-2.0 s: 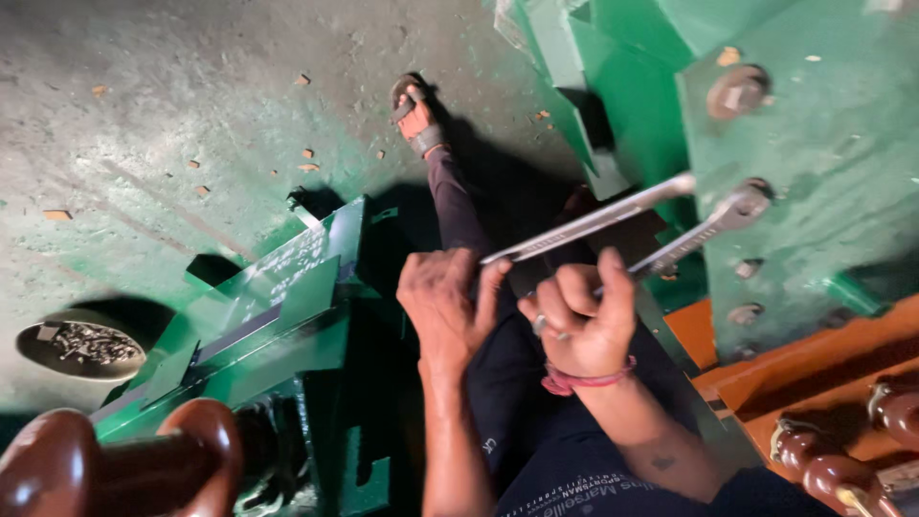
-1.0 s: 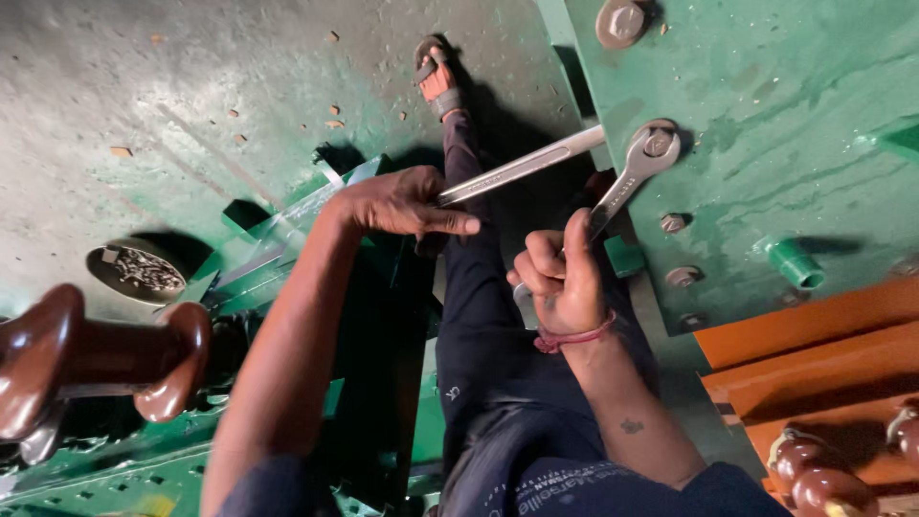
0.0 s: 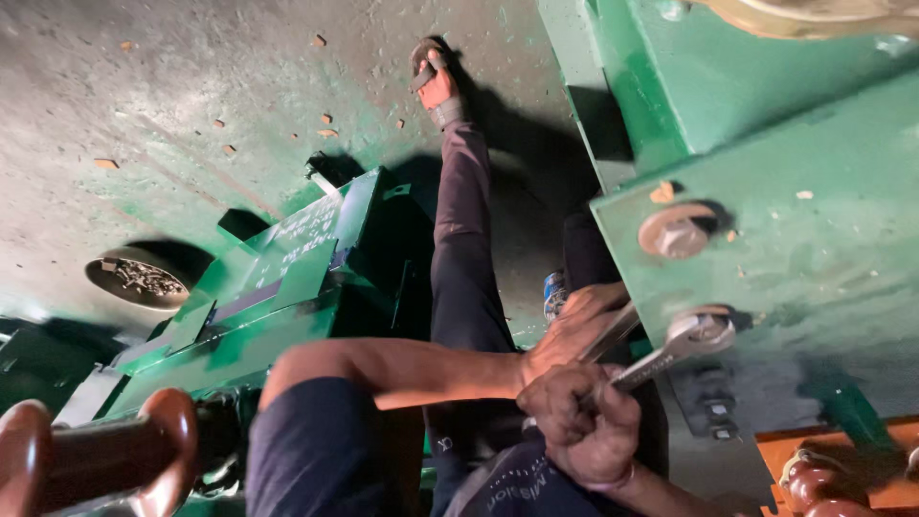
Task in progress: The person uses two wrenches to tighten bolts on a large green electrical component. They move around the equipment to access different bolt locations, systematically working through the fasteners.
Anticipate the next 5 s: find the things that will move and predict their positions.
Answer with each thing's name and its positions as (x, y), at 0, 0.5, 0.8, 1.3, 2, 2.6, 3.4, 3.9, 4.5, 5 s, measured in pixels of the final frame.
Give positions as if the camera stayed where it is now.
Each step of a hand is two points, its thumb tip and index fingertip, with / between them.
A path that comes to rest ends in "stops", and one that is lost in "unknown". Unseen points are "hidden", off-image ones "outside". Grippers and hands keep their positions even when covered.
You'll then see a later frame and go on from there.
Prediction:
long ring spanner: (606, 337) hidden hidden hidden (479, 284) (483, 319) (542, 278) (421, 497) outside (799, 514)
open-ended wrench: (635, 373) (626, 356) (620, 360) (621, 355) (594, 365) (588, 397) (604, 360) (451, 441) outside outside
left hand: (619, 358)/(634, 302) (651, 279)/(661, 237) (624, 289)/(663, 251) (641, 298)/(642, 308) (433, 358)/(403, 328) (478, 349)/(438, 351) (531, 315)/(525, 307) outside/(429, 496) outside outside/(484, 473)
right hand: (614, 384)/(591, 420) (649, 369)/(601, 420) (643, 367)/(595, 416) (648, 366)/(590, 405) (624, 379)/(566, 423) (614, 405)/(557, 444) (601, 388)/(574, 407) (438, 509)/(485, 470) outside outside

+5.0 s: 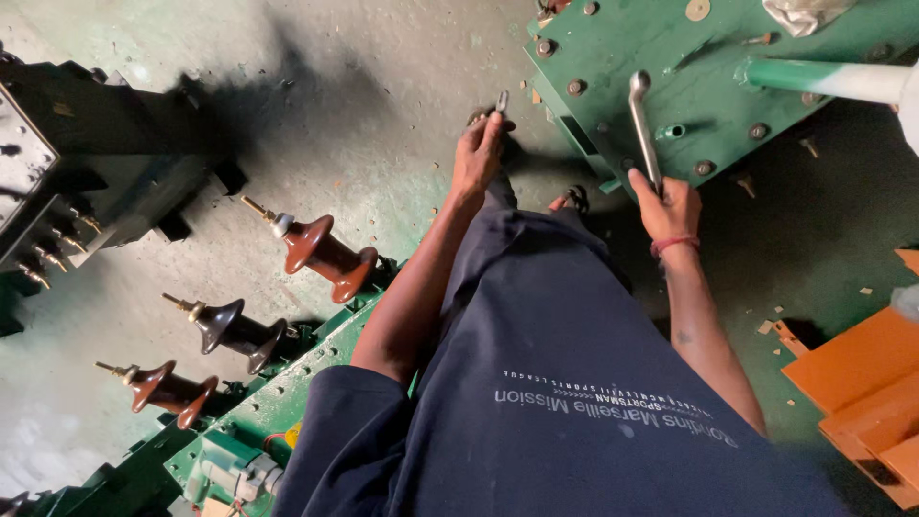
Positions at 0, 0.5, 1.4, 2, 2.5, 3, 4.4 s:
long ring spanner: (645, 139) (593, 178) (525, 184) (516, 158) (523, 152) (553, 120) (648, 61)
open-ended wrench: (495, 126) (504, 79) (528, 82) (536, 84) (524, 65) (511, 26) (615, 17)
left hand: (495, 113)/(511, 125) (523, 63)/(526, 69) (543, 93)/(554, 87) (551, 97)/(557, 97) (536, 87)/(545, 83) (525, 37)/(524, 55) outside
right hand: (635, 172)/(648, 202) (581, 199)/(581, 223) (515, 206)/(508, 222) (509, 187)/(500, 207) (502, 184)/(506, 206) (526, 150)/(539, 164) (641, 175)/(652, 183)

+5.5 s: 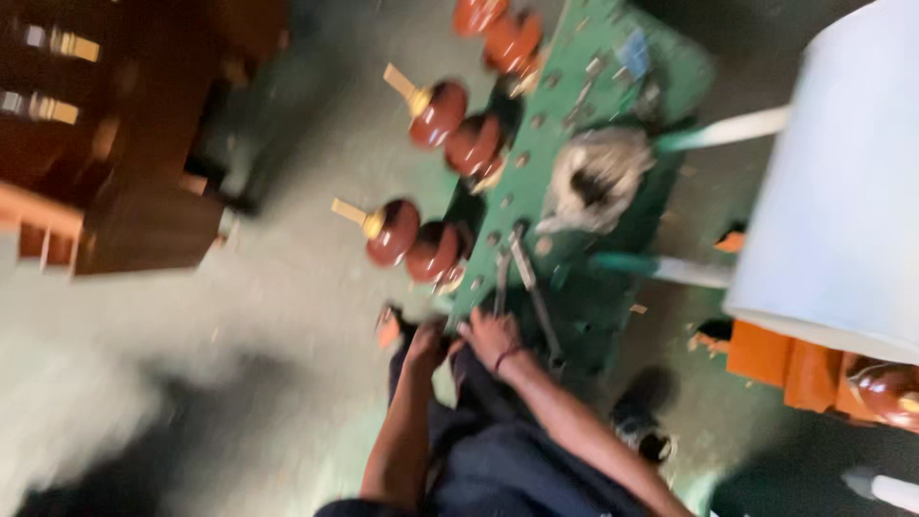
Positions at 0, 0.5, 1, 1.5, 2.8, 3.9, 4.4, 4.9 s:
left hand: (465, 335)/(465, 317) (454, 329)/(459, 312) (460, 322)/(470, 312) (456, 318)/(469, 310) (464, 311)/(477, 310) (472, 312)/(485, 315) (467, 313)/(482, 323) (454, 322)/(466, 327)

